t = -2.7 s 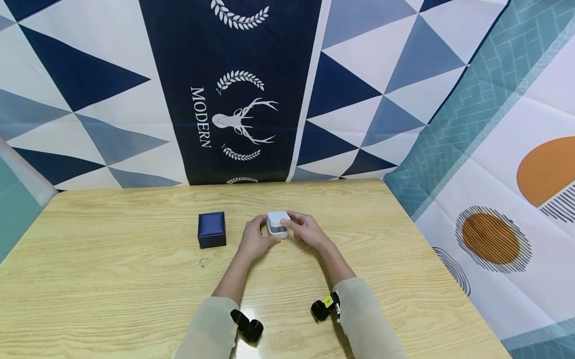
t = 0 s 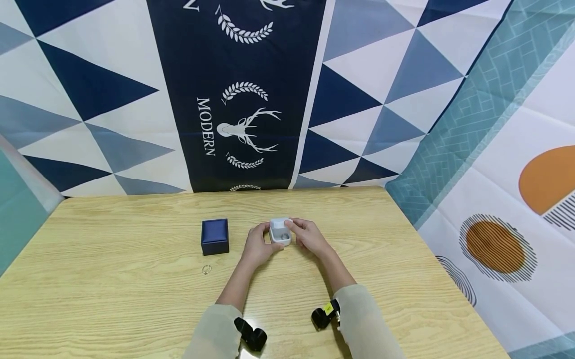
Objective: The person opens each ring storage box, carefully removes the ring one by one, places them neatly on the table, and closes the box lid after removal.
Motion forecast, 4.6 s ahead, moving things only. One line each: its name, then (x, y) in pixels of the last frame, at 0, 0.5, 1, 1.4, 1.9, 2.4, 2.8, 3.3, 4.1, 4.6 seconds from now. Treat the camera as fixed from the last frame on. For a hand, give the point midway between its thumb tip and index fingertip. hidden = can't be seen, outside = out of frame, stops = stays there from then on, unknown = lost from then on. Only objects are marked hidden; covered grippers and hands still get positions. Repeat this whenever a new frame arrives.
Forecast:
right hand: (295, 221) (295, 220) (295, 220) (294, 219) (295, 220) (295, 219) (295, 218) (299, 222) (297, 231) (293, 235)

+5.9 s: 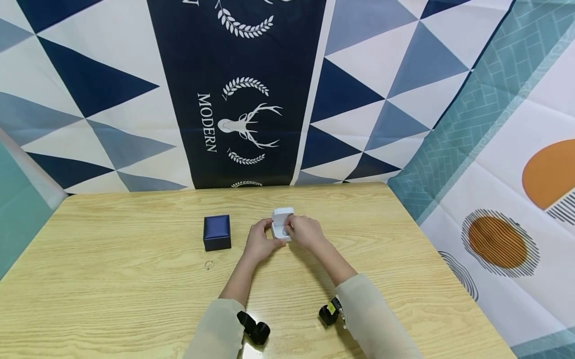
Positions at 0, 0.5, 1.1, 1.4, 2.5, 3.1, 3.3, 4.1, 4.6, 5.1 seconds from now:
silver ring: (287, 231) (287, 232) (287, 232) (287, 232) (288, 238) (287, 241) (288, 242) (289, 247) (286, 250) (283, 252)
right hand: (295, 228) (295, 228) (296, 228) (296, 228) (298, 234) (295, 239) (295, 239) (295, 245) (293, 249) (291, 252)

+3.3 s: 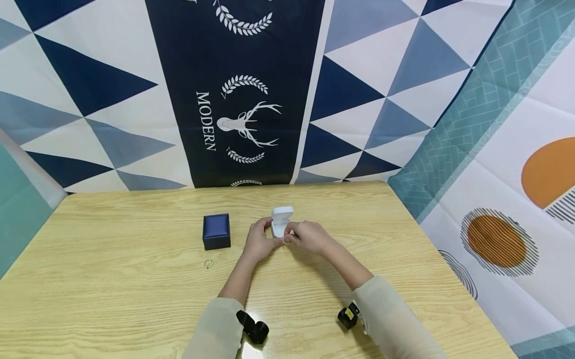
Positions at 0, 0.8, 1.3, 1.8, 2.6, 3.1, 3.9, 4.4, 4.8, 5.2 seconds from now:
silver ring: (287, 240) (288, 246) (285, 249) (283, 250) (281, 253) stops
right hand: (294, 238) (295, 244) (292, 247) (290, 251) (289, 253) (289, 253) (288, 254) (289, 250) (296, 237) (303, 223)

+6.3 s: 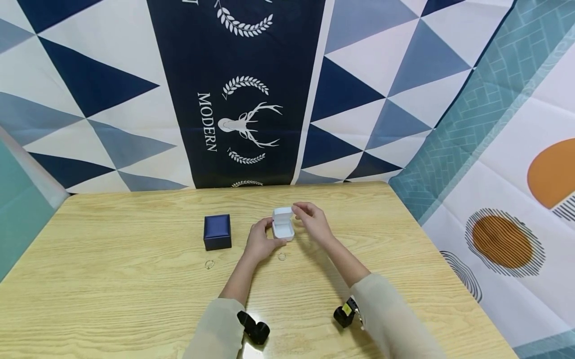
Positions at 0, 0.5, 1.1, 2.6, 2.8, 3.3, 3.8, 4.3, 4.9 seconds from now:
right hand: (303, 205) (298, 205) (294, 206) (293, 210) (293, 210) (294, 212) stops

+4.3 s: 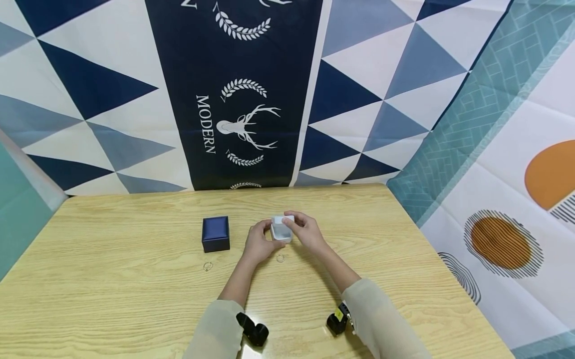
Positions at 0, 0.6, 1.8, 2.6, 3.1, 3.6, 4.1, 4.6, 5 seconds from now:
right hand: (293, 216) (293, 217) (293, 220) (293, 222) (293, 224) (293, 226) stops

